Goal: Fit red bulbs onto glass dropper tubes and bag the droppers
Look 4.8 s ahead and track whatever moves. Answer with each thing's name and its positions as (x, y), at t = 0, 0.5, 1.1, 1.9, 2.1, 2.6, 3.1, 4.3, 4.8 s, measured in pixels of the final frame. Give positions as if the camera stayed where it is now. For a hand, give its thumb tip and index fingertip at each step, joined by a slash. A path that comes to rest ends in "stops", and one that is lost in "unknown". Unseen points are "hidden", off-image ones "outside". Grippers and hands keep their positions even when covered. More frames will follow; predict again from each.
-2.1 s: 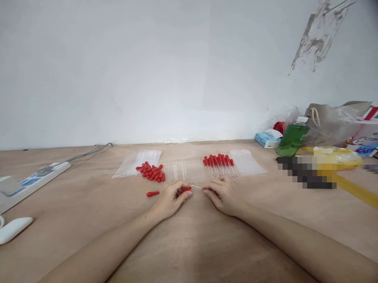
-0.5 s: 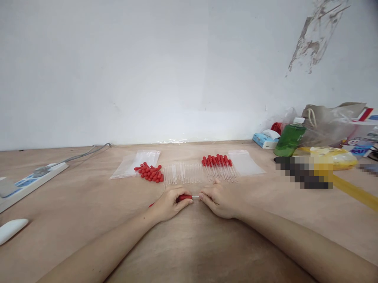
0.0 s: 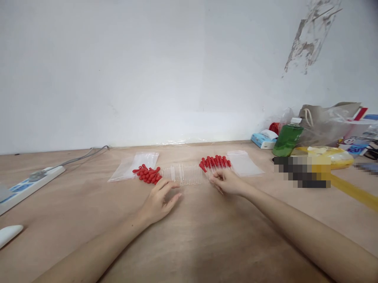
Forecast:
red rubber bulb: (150, 201) (152, 201) (163, 195) (183, 190) (183, 191) (184, 196) (183, 200) (198, 162) (197, 163)
clear glass dropper tube: hidden hidden hidden (199, 184) (198, 189) (198, 196) (197, 198) hidden (198, 174)
left hand: (177, 195)/(179, 188) (162, 202)/(163, 191) (164, 197)/(169, 195) (191, 194)/(189, 194) (190, 196)/(188, 195) (190, 197)/(191, 199) (191, 201)/(190, 202) (183, 195)/(182, 196) (184, 194)/(183, 196)
right hand: (212, 178)/(214, 186) (207, 163)/(209, 169) (202, 171)/(204, 172) (206, 187)/(204, 188) (206, 193)/(205, 194) (206, 196)/(206, 200) (201, 195)/(205, 204) (199, 167)/(202, 169) (202, 171)/(204, 171)

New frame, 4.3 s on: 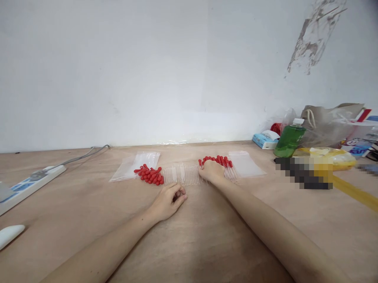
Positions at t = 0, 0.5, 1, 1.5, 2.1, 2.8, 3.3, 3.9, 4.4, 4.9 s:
red rubber bulb: hidden hidden hidden hidden (180, 188) (185, 194) (187, 203) (186, 206) (190, 199) (209, 155)
clear glass dropper tube: hidden hidden hidden (208, 181) (204, 185) (198, 194) (198, 200) (197, 205) (201, 205) (213, 166)
left hand: (186, 195)/(185, 197) (186, 195)/(185, 196) (167, 168)/(164, 172) (164, 169)/(159, 167) (180, 185)/(182, 185) (188, 196)/(190, 194) (190, 202)/(193, 205) (192, 207)/(192, 209) (183, 199)/(187, 191) (181, 203)/(172, 208)
right hand: (201, 167)/(204, 169) (204, 172)/(205, 171) (205, 166)/(208, 169) (211, 188)/(205, 182) (210, 189)/(205, 187) (204, 199)/(199, 198) (204, 200)/(200, 201) (199, 204)/(202, 215) (208, 209)/(205, 215) (211, 164)/(219, 168)

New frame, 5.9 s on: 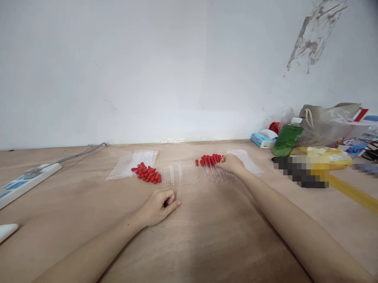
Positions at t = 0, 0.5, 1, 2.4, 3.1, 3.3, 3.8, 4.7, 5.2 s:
red rubber bulb: hidden hidden hidden (178, 182) (181, 191) (183, 194) (183, 197) (202, 156) hidden
clear glass dropper tube: hidden hidden hidden (203, 183) (194, 193) (194, 194) (194, 196) (208, 165) hidden
left hand: (178, 201)/(167, 206) (178, 201)/(175, 203) (179, 202)/(176, 204) (176, 184)/(181, 178) (184, 192)/(187, 193) (186, 195)/(188, 196) (188, 199)/(189, 199) (182, 197)/(182, 198) (182, 197)/(183, 198)
right hand: (219, 165)/(222, 168) (197, 169)/(197, 170) (196, 170)/(200, 173) (208, 187)/(204, 185) (201, 194)/(194, 194) (202, 193)/(195, 195) (197, 195)/(200, 200) (206, 166)/(209, 172) (199, 165)/(204, 166)

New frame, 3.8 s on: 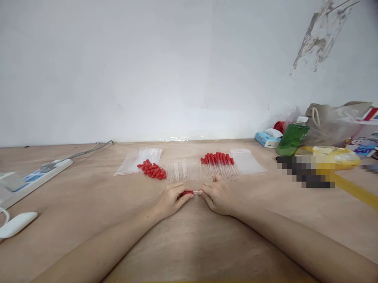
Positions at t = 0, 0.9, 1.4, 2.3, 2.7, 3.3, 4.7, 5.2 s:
red rubber bulb: (187, 193) (206, 154) hidden hidden hidden hidden hidden hidden
clear glass dropper tube: (198, 192) (212, 162) hidden hidden hidden hidden hidden hidden
red rubber bulb: hidden hidden hidden (152, 170) (155, 166) (185, 190) (187, 193) (186, 195)
clear glass dropper tube: hidden hidden hidden (212, 161) (211, 169) (202, 182) (199, 191) (197, 194)
left hand: (191, 194)/(193, 195) (186, 193)/(186, 193) (186, 193)/(187, 193) (158, 170)/(157, 170) (157, 168)/(157, 169) (188, 191)/(191, 190) (192, 194)/(192, 194) (192, 197)/(193, 197)
right hand: (201, 191)/(204, 196) (209, 163)/(212, 170) (202, 162)/(207, 164) (216, 166)/(215, 161) (213, 176)/(210, 168) (208, 184)/(205, 183) (204, 190)/(203, 193) (201, 194)/(202, 200)

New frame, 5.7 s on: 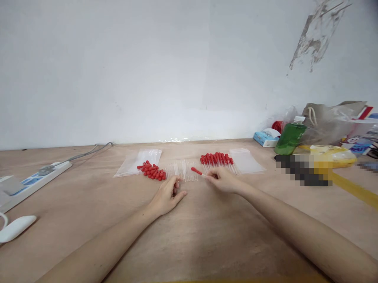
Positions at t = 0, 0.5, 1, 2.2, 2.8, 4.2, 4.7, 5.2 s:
red rubber bulb: (196, 171) (199, 159) (199, 160) hidden hidden hidden hidden hidden
red rubber bulb: hidden hidden hidden hidden (186, 188) (188, 194) (199, 169) (222, 159)
clear glass dropper tube: hidden hidden hidden (210, 175) (199, 185) (198, 193) (209, 174) hidden
left hand: (185, 192)/(184, 182) (185, 192)/(186, 193) (185, 192)/(186, 193) (166, 170)/(167, 173) (191, 188)/(193, 188) (193, 195)/(192, 197) (185, 191)/(185, 183) (182, 191)/(183, 192)
right hand: (207, 178)/(208, 184) (200, 165)/(204, 165) (195, 169)/(200, 168) (210, 180)/(213, 183) (208, 188)/(204, 189) (202, 191)/(201, 198) (211, 174)/(211, 181) (215, 162)/(220, 168)

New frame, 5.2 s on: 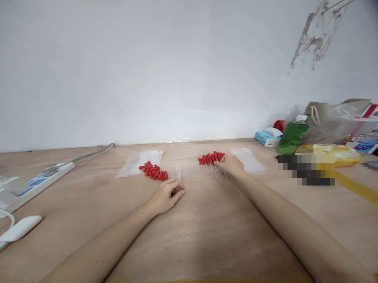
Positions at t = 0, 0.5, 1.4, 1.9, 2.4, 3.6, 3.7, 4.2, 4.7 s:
red rubber bulb: hidden hidden hidden (177, 178) (184, 186) (188, 193) (187, 189) (201, 155) hidden
clear glass dropper tube: hidden hidden (205, 159) (200, 181) (198, 187) (198, 196) (198, 197) (207, 164) hidden
left hand: (184, 191)/(184, 192) (184, 191)/(185, 192) (161, 171)/(160, 173) (177, 181)/(181, 176) (188, 188)/(190, 189) (191, 196)/(193, 194) (189, 193)/(191, 184) (185, 191)/(185, 193) (185, 191)/(184, 192)
right hand: (216, 162)/(221, 168) (210, 163)/(212, 166) (207, 165)/(208, 171) (209, 183)/(206, 184) (206, 190)/(203, 191) (202, 197)/(204, 203) (203, 199)/(205, 205) (206, 163)/(208, 169) (201, 166)/(206, 169)

